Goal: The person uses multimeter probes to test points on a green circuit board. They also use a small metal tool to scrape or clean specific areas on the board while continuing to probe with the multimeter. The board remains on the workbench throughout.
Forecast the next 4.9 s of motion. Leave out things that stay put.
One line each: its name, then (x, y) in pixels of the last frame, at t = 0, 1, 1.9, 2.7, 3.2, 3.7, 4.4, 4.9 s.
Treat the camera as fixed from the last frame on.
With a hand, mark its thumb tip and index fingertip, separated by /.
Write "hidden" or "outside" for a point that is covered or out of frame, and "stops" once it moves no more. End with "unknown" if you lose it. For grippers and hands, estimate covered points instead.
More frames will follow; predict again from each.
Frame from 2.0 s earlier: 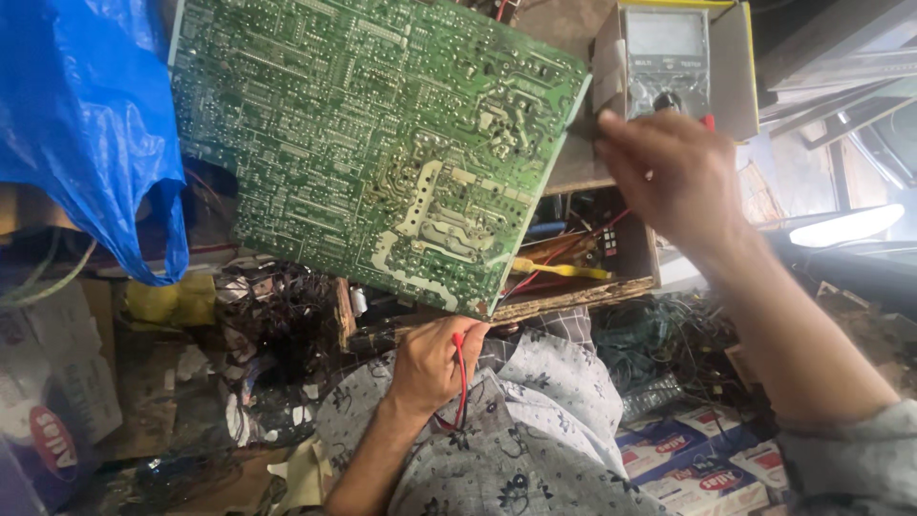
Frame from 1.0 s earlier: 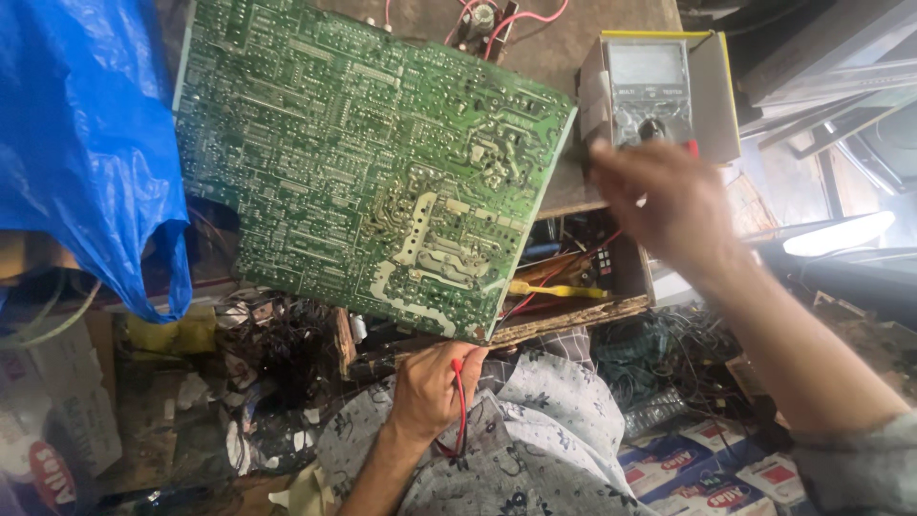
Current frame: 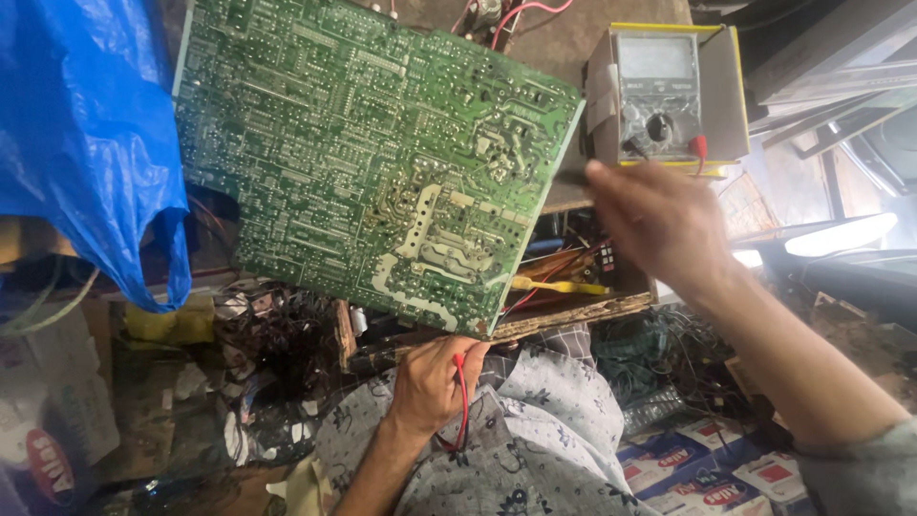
folding metal scraper blade: (576, 178) (597, 167) (554, 214) (546, 239) (552, 226) (554, 224) (532, 267) (527, 278)
right hand: (592, 198)/(587, 171) (605, 189)/(601, 161) (571, 240)/(564, 212) (563, 252)/(557, 231) (565, 252)/(560, 229) (567, 251)/(559, 231) (556, 280)/(547, 260) (553, 291)/(539, 268)

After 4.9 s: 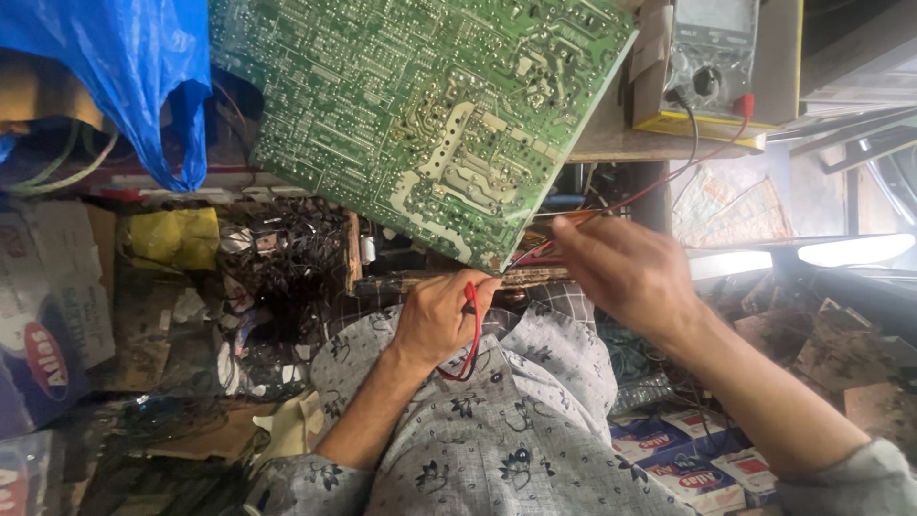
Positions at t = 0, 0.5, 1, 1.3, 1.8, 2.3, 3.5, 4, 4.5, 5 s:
red multimeter probe: (471, 292) (473, 291) (476, 289) (477, 288) (478, 287) (478, 288) (479, 293) (469, 268) (467, 191) (492, 193)
black multimeter probe: hidden (472, 307) (473, 305) (474, 305) (476, 304) (476, 305) (477, 310) (466, 300) (463, 224) hidden
folding metal scraper blade: (545, 226) (539, 236) (542, 233) (540, 238) (548, 238) (537, 241) (534, 241) (536, 240) (536, 232) (529, 254)
left hand: (495, 286)/(486, 279) (497, 287)/(486, 279) (497, 284)/(487, 279) (499, 284)/(487, 278) (498, 283)/(488, 278) (498, 284)/(487, 279) (496, 289)/(489, 282) (508, 257)/(515, 250) (500, 171)/(510, 154) (524, 172)/(523, 155)
right hand: (569, 243)/(559, 216) (561, 251)/(555, 223) (563, 244)/(560, 219) (563, 247)/(561, 226) (563, 255)/(570, 238) (551, 272)/(550, 244) (552, 270)/(547, 241) (550, 268)/(545, 237) (550, 267)/(545, 239) (545, 276)/(542, 249)

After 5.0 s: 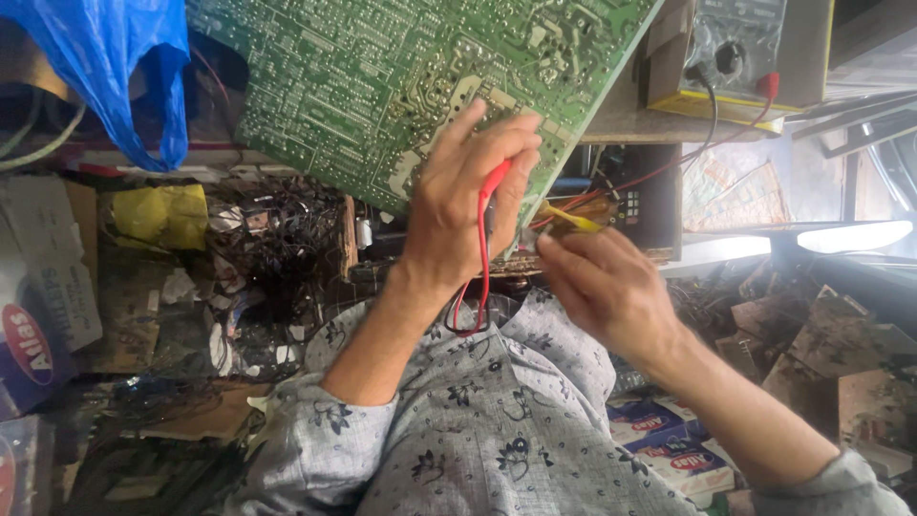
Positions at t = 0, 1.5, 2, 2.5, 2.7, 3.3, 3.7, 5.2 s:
red multimeter probe: (496, 176) (449, 149) stops
folding metal scraper blade: (532, 241) (536, 234) (537, 229) (567, 178) (569, 179) (565, 186) (534, 234) (541, 220)
left hand: (530, 154)/(530, 135) (484, 131)/(494, 114) stops
right hand: (548, 264)/(546, 235) (550, 260)/(550, 234) (557, 251)/(553, 221) (576, 210)/(577, 189) (581, 202)/(584, 180) (575, 212)/(577, 189) (547, 255)/(544, 226) (563, 245)/(558, 216)

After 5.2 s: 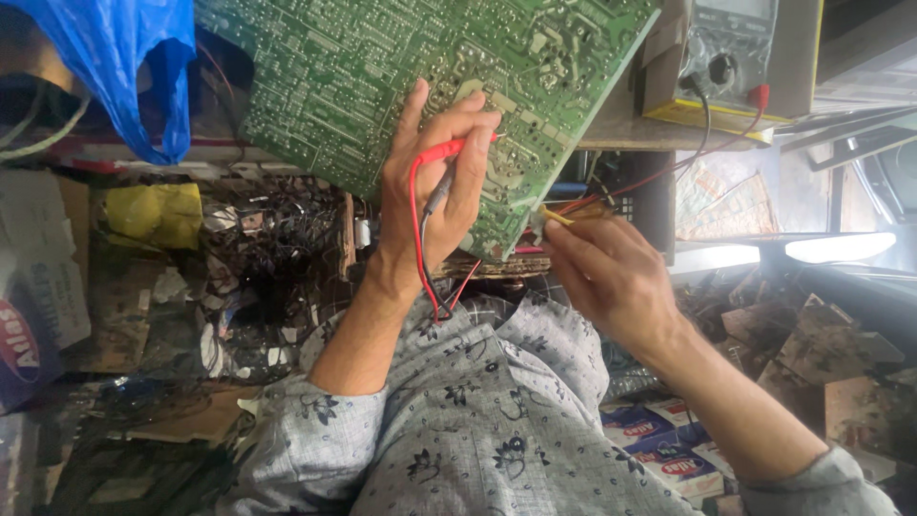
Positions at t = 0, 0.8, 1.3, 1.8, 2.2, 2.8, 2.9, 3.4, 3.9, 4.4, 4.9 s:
red multimeter probe: (446, 149) (445, 151) (436, 147) (434, 142) (432, 142) (433, 144) (432, 145) (433, 141) (429, 144) (427, 144) (406, 167)
black multimeter probe: (440, 189) (439, 192) (430, 188) (428, 182) (426, 182) (425, 184) (424, 186) (423, 183) (423, 186) (421, 186) (347, 224)
folding metal scraper blade: (537, 224) (543, 218) (710, 50) (730, 85) stops
yellow toothbrush: (565, 219) (565, 219) (565, 219) (566, 222) (598, 212) (663, 46) (642, 60) (602, 213) (535, 308) (553, 196) (564, 241)
left hand: (481, 132)/(488, 119) (482, 135)/(489, 119) (472, 128)/(481, 118) (467, 125)/(478, 119) (467, 126)/(478, 121) (468, 125)/(479, 120) (467, 126)/(478, 123) (465, 124)/(477, 120) (465, 125)/(475, 123) (466, 124)/(473, 122) (393, 156)/(408, 131)
right hand: (558, 249)/(554, 220) (559, 248)/(558, 221) (705, 22)/(720, 13) (578, 243)/(574, 220) (601, 223)/(602, 210) (663, 122)/(678, 60) (647, 126)/(654, 72) (627, 246)/(626, 213) (554, 318)/(531, 306) (584, 231)/(573, 206) (625, 272)/(606, 235)

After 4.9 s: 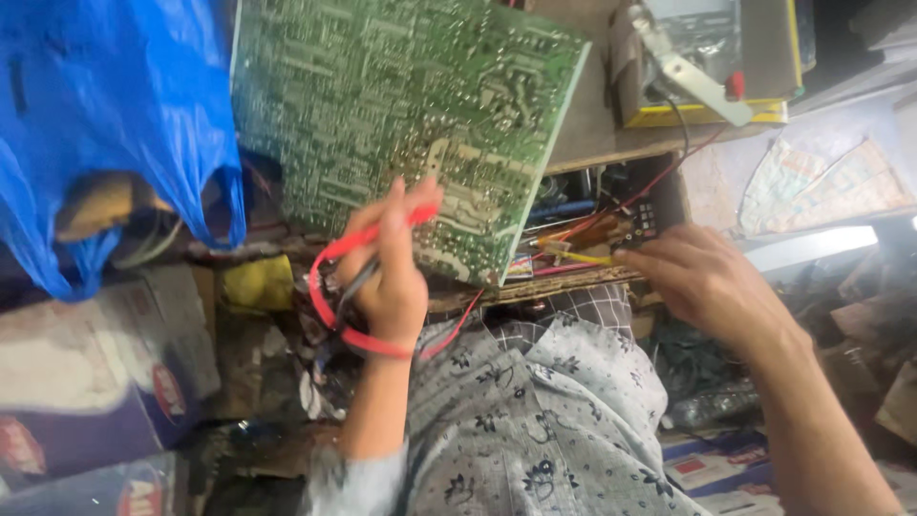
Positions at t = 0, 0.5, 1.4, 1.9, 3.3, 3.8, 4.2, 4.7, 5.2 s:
green circuit board: (401, 126) (394, 125) (420, 125) stops
red multimeter probe: (408, 219) (401, 331) (416, 327) (400, 438) (408, 388) (445, 308) (450, 299) (448, 310) (472, 311)
black multimeter probe: (365, 275) (377, 355) (390, 351) hidden (381, 419) (439, 314) (441, 304) (437, 317) (475, 325)
folding metal scraper blade: (693, 80) (693, 80) (693, 80) (693, 80) (738, 108) (542, 298) (557, 277) (549, 279) (539, 274)
yellow toothbrush: (590, 258) (613, 237) (625, 237) (671, 251) (556, 266) stops
left hand: (394, 213)/(407, 189) (398, 321)/(414, 320) (415, 317)/(436, 317) (392, 443)/(421, 420) (465, 384)/(478, 378) (507, 285)/(499, 271) (512, 279)/(500, 265) (505, 284)/(498, 270) (522, 281)/(514, 262)
right hand: (660, 280)/(627, 246) (485, 304)/(485, 304) (638, 252)/(644, 228) (746, 263)/(722, 244) (728, 126)/(744, 114) (571, 329)/(577, 319) (603, 285)/(601, 269) (589, 274)/(597, 238) (546, 290)/(544, 255)

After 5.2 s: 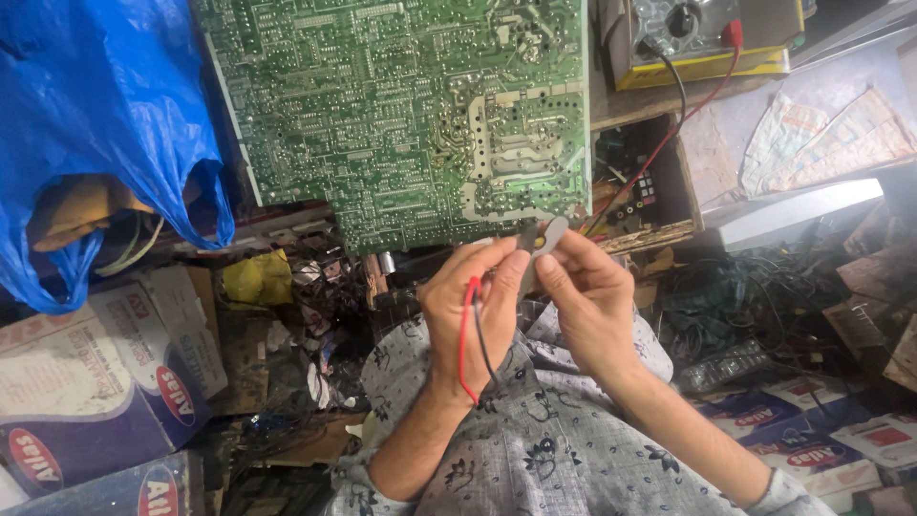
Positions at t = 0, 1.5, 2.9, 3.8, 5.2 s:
red multimeter probe: (473, 290) (501, 270) (796, 207) (594, 159) (551, 136)
black multimeter probe: (477, 304) (498, 281) (449, 272) (442, 134) (438, 123)
left hand: (522, 255)/(513, 236) (488, 223)/(537, 208) (454, 258)/(446, 260) (470, 117)/(451, 100) (469, 100)/(454, 93)
right hand: (547, 263)/(543, 228) (633, 263)/(639, 252) (740, 178)/(756, 176) (582, 155)/(597, 148) (535, 121)/(546, 123)

